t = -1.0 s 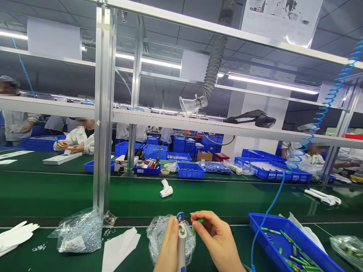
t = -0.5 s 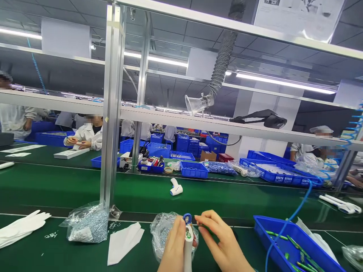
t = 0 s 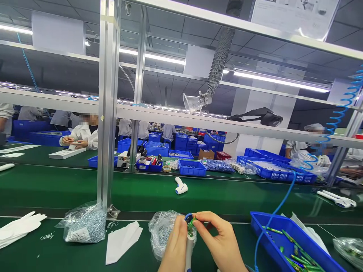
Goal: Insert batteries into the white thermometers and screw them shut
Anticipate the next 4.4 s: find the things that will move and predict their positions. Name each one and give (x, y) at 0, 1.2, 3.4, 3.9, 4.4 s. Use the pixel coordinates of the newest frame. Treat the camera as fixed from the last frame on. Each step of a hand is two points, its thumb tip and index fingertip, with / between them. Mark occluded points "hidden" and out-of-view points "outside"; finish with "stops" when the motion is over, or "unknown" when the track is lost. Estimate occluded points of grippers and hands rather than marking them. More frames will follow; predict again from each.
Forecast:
white infrared thermometer: (190, 246) (195, 250) (204, 192) stops
white infrared thermometer: (181, 186) (181, 186) hidden (189, 226) outside
black electric screwdriver: hidden (230, 243) (230, 243) (230, 243) (226, 263)
left hand: (184, 219)/(183, 216) outside/(197, 244) unknown
right hand: (194, 221)/(192, 220) (203, 251)/(183, 221) unknown

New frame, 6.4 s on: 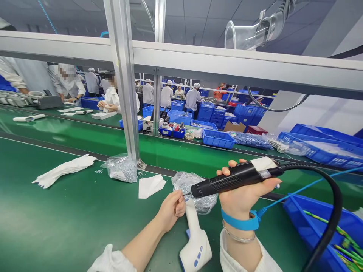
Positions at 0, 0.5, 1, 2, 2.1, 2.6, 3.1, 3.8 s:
white infrared thermometer: (195, 240) (195, 240) (207, 241) (194, 235) (194, 236) (193, 236) (195, 236) (191, 231)
black electric screwdriver: (235, 178) (233, 180) (227, 185) (209, 200) (202, 207) (193, 208) (189, 205) (219, 215)
left hand: (184, 188)/(178, 201) (185, 189)/(181, 201) (210, 230)/(203, 226) (223, 262)/(218, 265) (223, 263)/(219, 266) (226, 267)/(226, 267) outside/(231, 269) (221, 269)/(221, 254)
right hand: (284, 176)/(241, 163) (290, 183)/(241, 164) unknown

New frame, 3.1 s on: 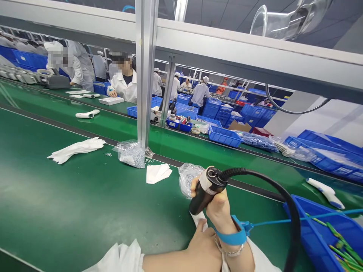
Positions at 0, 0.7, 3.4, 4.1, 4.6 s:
white infrared thermometer: (200, 221) (199, 213) (193, 221) (197, 236) (196, 239)
black electric screwdriver: (206, 191) (228, 207) (298, 239) stops
purple battery: hidden hidden (201, 202) (198, 231) (204, 234)
left hand: (229, 260)/(229, 253) (221, 252)/(221, 239) (193, 213)/(191, 200) (202, 215)/(205, 232) (206, 218)/(210, 232)
right hand: (224, 199)/(200, 182) (227, 207)/(217, 191) (200, 206)/(201, 200) (208, 232)/(200, 220) (208, 232)/(203, 223)

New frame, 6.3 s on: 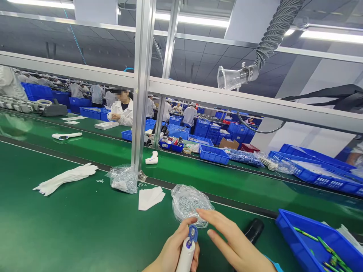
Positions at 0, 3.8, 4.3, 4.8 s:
white infrared thermometer: (186, 256) (178, 241) (179, 242) (189, 261)
white infrared thermometer: (152, 159) (152, 159) (204, 167) (208, 185)
left hand: (190, 221)/(201, 224) (183, 230)/(182, 229) (182, 237)/(182, 215) (187, 267)/(184, 218)
right hand: (207, 231)/(194, 214) (210, 187)/(209, 180) (203, 178)/(204, 174) unknown

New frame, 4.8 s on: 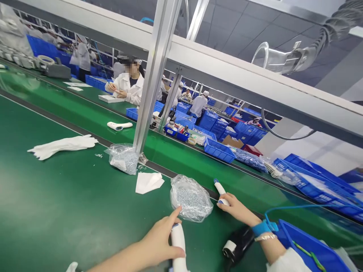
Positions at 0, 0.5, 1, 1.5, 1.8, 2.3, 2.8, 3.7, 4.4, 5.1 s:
white infrared thermometer: (179, 249) outside hidden (234, 190) (350, 228) stops
white infrared thermometer: (212, 181) (218, 213) (219, 213) (219, 213) (219, 211) (221, 198) (217, 200) outside (196, 262) (194, 250)
white infrared thermometer: (119, 125) (119, 125) (119, 125) (119, 125) (119, 125) (119, 125) (164, 140) (172, 270) (170, 249) (168, 250)
black electric screwdriver: (238, 244) (238, 244) (238, 244) (238, 244) (238, 244) (238, 244) (238, 244) (238, 244) (248, 234) (275, 203)
left hand: (178, 258)/(180, 209) (185, 265)/(184, 211) (178, 215)/(180, 214) (175, 213)/(178, 220) (175, 218)/(177, 225) (168, 148)/(166, 143) (158, 147)/(155, 142) outside/(166, 257) outside (181, 201)/(184, 200)

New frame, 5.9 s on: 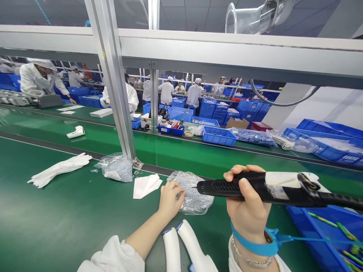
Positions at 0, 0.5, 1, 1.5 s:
black electric screwdriver: (260, 188) (241, 185) (245, 186) (254, 195)
left hand: (182, 192)/(185, 193) (181, 190)/(185, 193) (180, 181)/(181, 186) (185, 186)/(182, 184)
right hand: (242, 178)/(248, 170) (227, 176)/(234, 168) (232, 178)/(238, 170) (240, 185)/(243, 175)

